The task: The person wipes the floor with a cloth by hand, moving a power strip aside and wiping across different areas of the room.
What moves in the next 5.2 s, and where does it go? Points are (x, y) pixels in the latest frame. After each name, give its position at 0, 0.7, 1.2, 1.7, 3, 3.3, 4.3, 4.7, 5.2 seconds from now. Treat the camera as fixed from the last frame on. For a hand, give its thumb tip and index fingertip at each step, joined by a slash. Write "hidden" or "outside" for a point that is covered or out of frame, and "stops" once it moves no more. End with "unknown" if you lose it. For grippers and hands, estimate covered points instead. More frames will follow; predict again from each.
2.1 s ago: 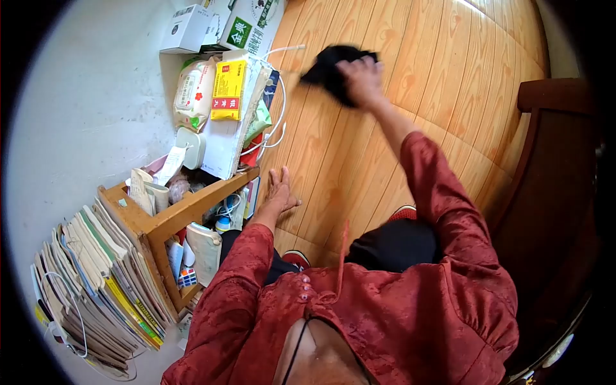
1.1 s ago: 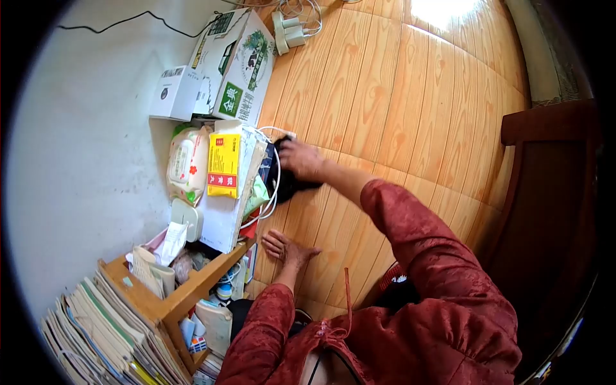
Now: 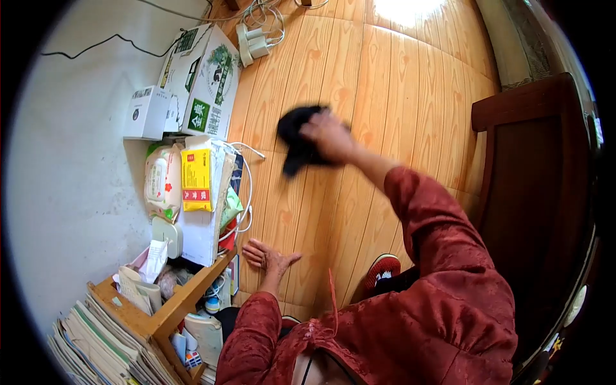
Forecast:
black cloth: (308, 138) (342, 262) (380, 92) (360, 136) (402, 147) (379, 184) (416, 120) stops
right hand: (318, 142)/(306, 133) (345, 259)/(332, 256) (381, 108)/(370, 100) (367, 151)/(356, 141) (407, 175)/(399, 170) (386, 195)/(376, 189) (419, 136)/(410, 127) stops

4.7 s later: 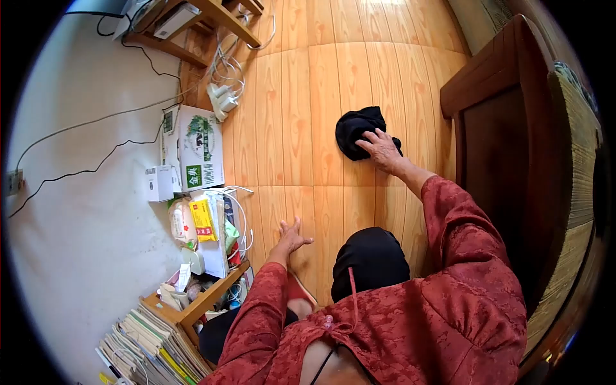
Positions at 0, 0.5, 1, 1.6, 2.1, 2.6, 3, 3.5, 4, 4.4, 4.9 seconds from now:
black cloth: (363, 133) (364, 133) (361, 131) (372, 152) (372, 153) (335, 145) (285, 134) (304, 47) (336, 119) (326, 33) (374, 162)
left hand: (314, 241)/(294, 217) (268, 198)/(264, 164) (293, 177)/(292, 162) (296, 154)/(291, 143) (326, 134)/(326, 124) (341, 136)/(348, 133) (283, 145)/(291, 138) (306, 46)/(303, 42) (327, 125)/(334, 123) (333, 29)/(329, 20) (359, 168)/(367, 168)
right hand: (371, 150)/(358, 142) (374, 150)/(359, 140) (372, 144)/(359, 137) (385, 175)/(381, 153) (385, 169)/(381, 153) (354, 156)/(359, 139) (387, 193)/(412, 167) stops

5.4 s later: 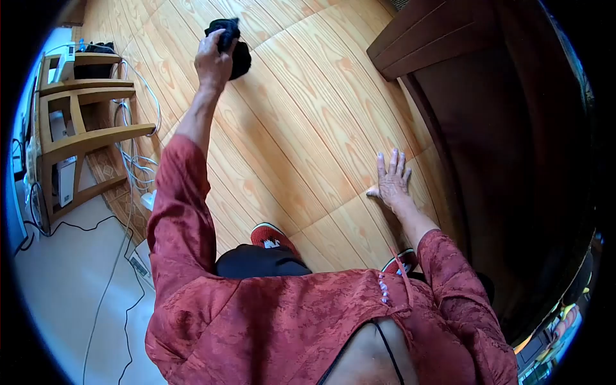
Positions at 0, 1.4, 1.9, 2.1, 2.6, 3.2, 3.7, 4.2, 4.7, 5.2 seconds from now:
black cloth: (229, 49) (328, 161) (242, 69) (245, 69) (265, 117) (231, 214) (178, 112) (241, 171) (304, 148) (441, 221)
left hand: (238, 42)/(229, 35) (321, 199)/(339, 188) (252, 65)/(252, 53) (250, 72)/(250, 58) (266, 125)/(272, 114) (227, 223)/(235, 214) (180, 122)/(174, 106) (239, 184)/(249, 173) (297, 134)/(300, 122) (259, 113)/(240, 88)

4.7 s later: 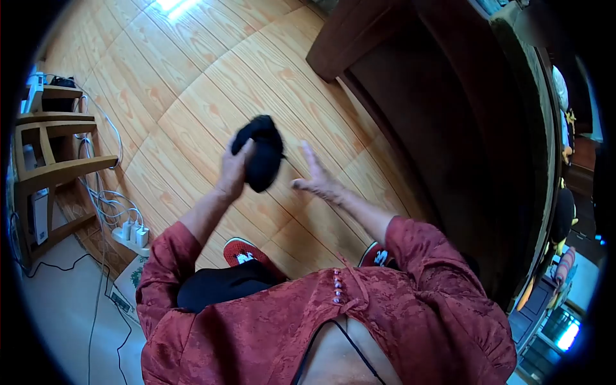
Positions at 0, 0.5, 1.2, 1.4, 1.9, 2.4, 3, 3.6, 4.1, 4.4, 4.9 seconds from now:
black cloth: (260, 152) (404, 202) (385, 158) (378, 145) (360, 112) (277, 91) (295, 147) (219, 129) (195, 187) (189, 180) (184, 113)
left hand: (251, 139)/(253, 129) (214, 131)/(194, 109) (220, 155)/(197, 122) (220, 156)/(197, 123) unknown
right hand: (293, 184)/(307, 145) (398, 202)/(412, 201) (375, 114)/(389, 114) (341, 83)/(351, 75) (354, 122)/(369, 110) (274, 120)/(270, 100) (300, 185)/(291, 158) (227, 158)/(213, 140) (221, 190)/(207, 187) (202, 159)/(190, 162) (210, 138)/(194, 114)

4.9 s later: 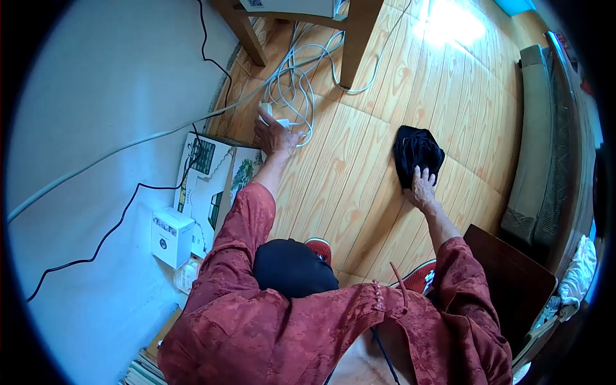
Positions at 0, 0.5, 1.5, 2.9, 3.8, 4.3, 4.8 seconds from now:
black cloth: (418, 157) (418, 156) (418, 155) (294, 165) (297, 73) (269, 55) (320, 39)
white power strip with plugs: (270, 122) (277, 127) (169, 152) (180, 164) stops
left hand: (300, 133)/(258, 108) (298, 138)/(258, 113) (185, 175)/(151, 138) (318, 183)/(315, 153) (323, 85)/(322, 63) (302, 52)/(299, 40) (328, 56)/(329, 38)

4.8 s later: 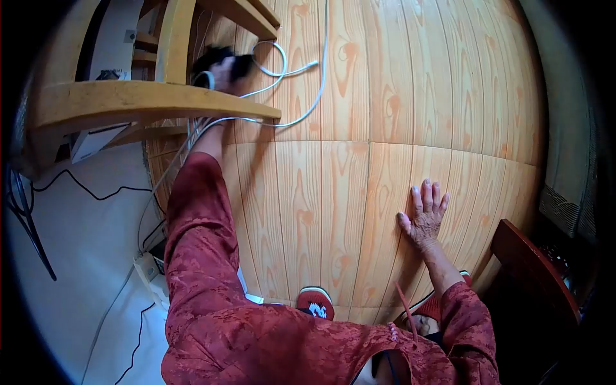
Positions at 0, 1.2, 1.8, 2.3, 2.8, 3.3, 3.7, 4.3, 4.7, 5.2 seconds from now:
black cloth: (219, 69) (285, 60) (371, 143) (425, 131) (372, 108) (447, 247) (437, 242) (469, 145) (424, 166) (439, 164)
left hand: (242, 82)/(229, 61) (318, 68)/(316, 44) (376, 169)/(405, 159) (410, 139)/(426, 124) (383, 130)/(395, 115) (431, 229)/(434, 210) (354, 169)/(340, 136) (348, 165)/(337, 135) stops
right hand: (400, 214)/(415, 188) (400, 213)/(416, 188) (399, 214)/(416, 187) (400, 213)/(417, 188) (401, 212)/(416, 188) (455, 257)/(458, 233) (422, 256)/(433, 236) (465, 173)/(474, 155) (399, 187)/(398, 166) (430, 212)/(435, 193)

